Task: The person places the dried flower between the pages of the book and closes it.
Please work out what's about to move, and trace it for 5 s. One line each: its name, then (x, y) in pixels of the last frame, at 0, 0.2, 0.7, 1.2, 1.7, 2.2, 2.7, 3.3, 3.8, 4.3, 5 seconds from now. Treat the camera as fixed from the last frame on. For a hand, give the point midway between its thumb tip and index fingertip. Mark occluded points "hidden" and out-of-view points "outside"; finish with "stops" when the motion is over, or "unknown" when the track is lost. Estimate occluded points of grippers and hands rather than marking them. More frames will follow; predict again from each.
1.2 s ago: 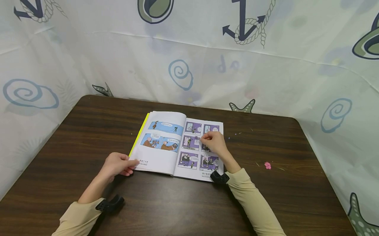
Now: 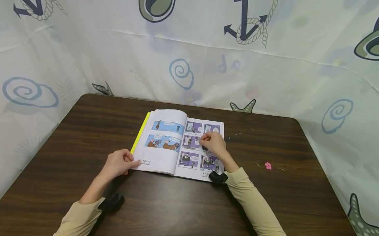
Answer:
left hand: (132, 162) (137, 157) (161, 151) (183, 153) (200, 160) (212, 169) (219, 176) (220, 177) (219, 177) (217, 175) (205, 160)
right hand: (196, 140) (198, 138) (210, 134) (226, 135) (242, 139) (254, 145) (262, 152) (265, 160) stops

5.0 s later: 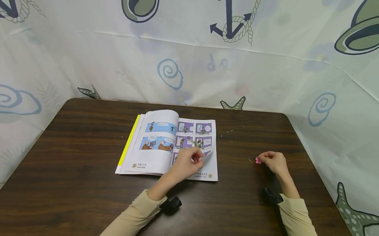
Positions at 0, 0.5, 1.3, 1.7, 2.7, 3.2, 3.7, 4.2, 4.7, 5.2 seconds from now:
pink dried flower: (258, 160) (253, 154) (236, 145) (227, 141) (205, 136) (197, 140) (195, 142) stops
left hand: (197, 160) (182, 154) (149, 153) (134, 158) (122, 165) (119, 169) (118, 170) (115, 168) (115, 171) (115, 172)
right hand: (255, 157) (250, 150) (233, 141) (224, 137) (200, 133) (193, 137) (191, 139) (191, 140) (193, 136) (196, 134)

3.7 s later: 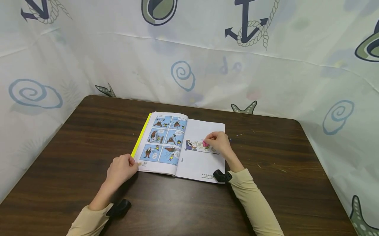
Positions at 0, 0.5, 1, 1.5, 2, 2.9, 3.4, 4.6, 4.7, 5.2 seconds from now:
yellow-covered comic book: (180, 146) (180, 146) (180, 146) (180, 146) (180, 144) (181, 144) (190, 143) (204, 147) stops
left hand: (130, 166) (127, 164) (127, 166) (127, 167) (132, 154) (168, 161) (171, 162) (190, 167) (190, 167) (189, 170)
right hand: (201, 140) (200, 141) (202, 137) (205, 136) (209, 135) (216, 136) (223, 138) (220, 142) (220, 144) (220, 148)

